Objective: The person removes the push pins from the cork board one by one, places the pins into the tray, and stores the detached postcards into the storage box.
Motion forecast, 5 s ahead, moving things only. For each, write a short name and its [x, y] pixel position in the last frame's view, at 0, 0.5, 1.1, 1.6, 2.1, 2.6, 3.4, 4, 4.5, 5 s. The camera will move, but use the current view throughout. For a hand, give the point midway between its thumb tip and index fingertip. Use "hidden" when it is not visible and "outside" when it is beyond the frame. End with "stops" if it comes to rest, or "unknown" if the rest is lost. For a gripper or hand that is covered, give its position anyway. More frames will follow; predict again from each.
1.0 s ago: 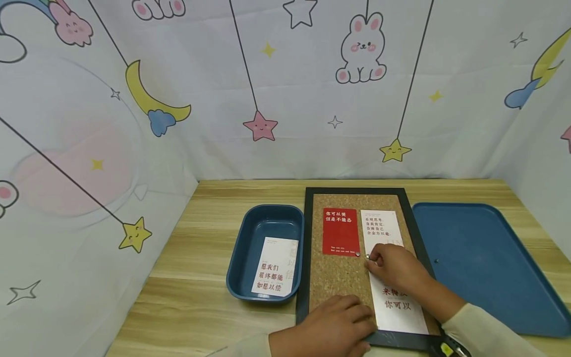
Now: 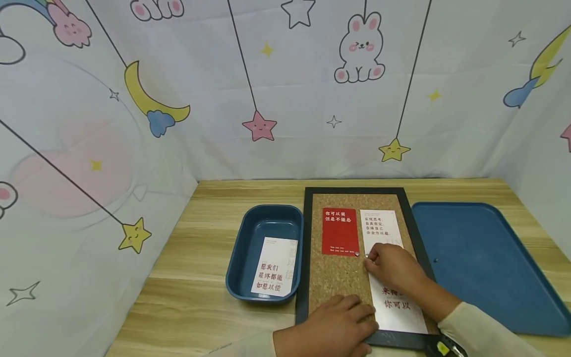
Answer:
silver push pin: hidden hidden hidden hidden hidden hidden [373, 260] [380, 259] [386, 259] [391, 258]
right hand: [362, 260] [363, 261] [363, 260] [363, 261] [365, 260] [365, 260] [370, 258] [375, 258] [381, 257] [385, 257]

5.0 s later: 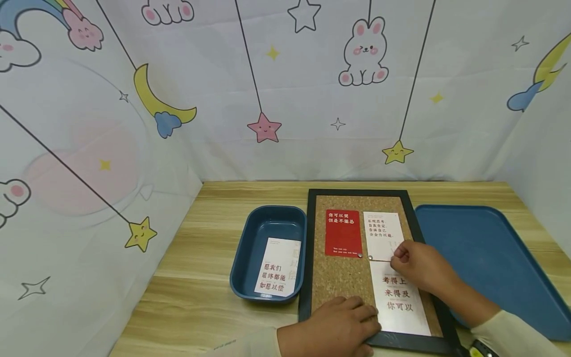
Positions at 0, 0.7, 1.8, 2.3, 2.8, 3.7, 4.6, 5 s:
silver push pin: [394, 260] [400, 259] [409, 259] [412, 259] [419, 258] [425, 258] hidden hidden
right hand: [388, 258] [394, 258] [402, 258] [404, 258] [409, 259] [417, 258] [427, 260] [430, 258]

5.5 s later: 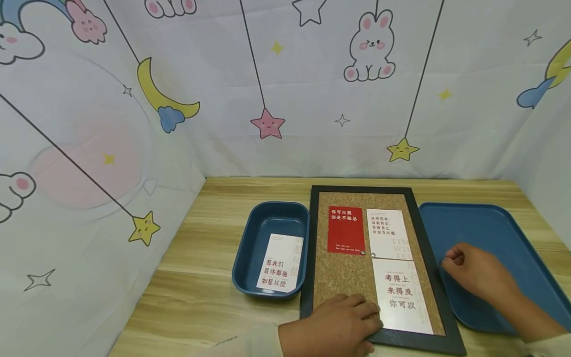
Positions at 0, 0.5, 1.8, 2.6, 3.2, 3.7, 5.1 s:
right hand: [437, 257] [438, 258] [402, 264] [403, 265] [402, 261] [401, 265] [406, 254]

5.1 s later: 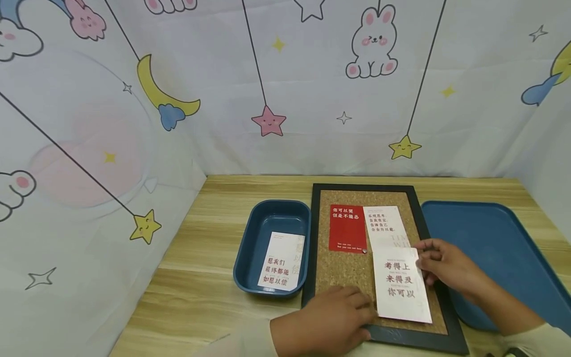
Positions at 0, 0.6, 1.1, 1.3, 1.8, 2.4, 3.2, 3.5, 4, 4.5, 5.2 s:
white postcard with large red text 考得上 来得及 你可以: [400, 281] [391, 277] [384, 275] [381, 274] [373, 271] [364, 270] [355, 268] [351, 267] [346, 266] [341, 265] [334, 265]
left hand: [368, 324] [355, 305] [343, 295] [339, 292] [330, 288] [323, 283] [315, 275] [311, 273] [306, 271] [302, 270] [295, 269]
right hand: [408, 252] [401, 249] [397, 247] [395, 247] [386, 244] [378, 244] [370, 242] [367, 240] [362, 240] [357, 240] [350, 240]

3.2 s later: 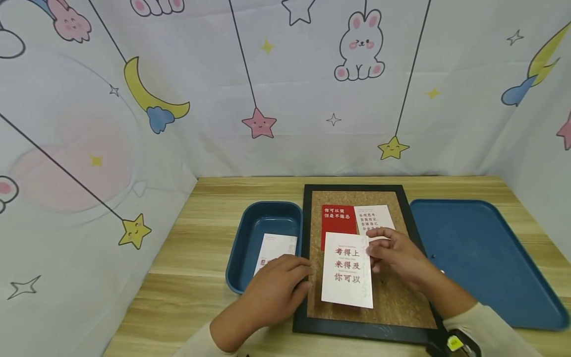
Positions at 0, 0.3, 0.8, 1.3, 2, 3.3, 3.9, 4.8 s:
white postcard with large red text 考得上 来得及 你可以: [347, 267] [343, 266] [338, 265] [333, 264] [326, 264] [316, 264] [312, 264] [307, 262]
left hand: [308, 275] [303, 274] [299, 271] [294, 270] [287, 269] [276, 265] [271, 264] [265, 260]
right hand: [361, 241] [358, 239] [353, 240] [348, 239] [342, 240] [332, 239] [328, 239] [324, 240]

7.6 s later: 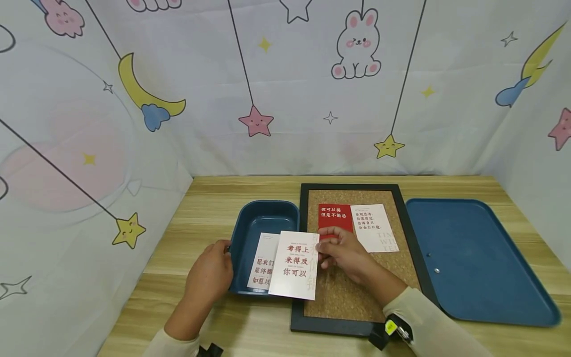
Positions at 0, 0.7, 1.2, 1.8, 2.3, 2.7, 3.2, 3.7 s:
white postcard with large red text 考得上 来得及 你可以: [295, 262] [292, 260] [288, 259] [285, 258] [281, 257] stops
right hand: [312, 239] [308, 237] [305, 235] [302, 234] [298, 234] [297, 234] stops

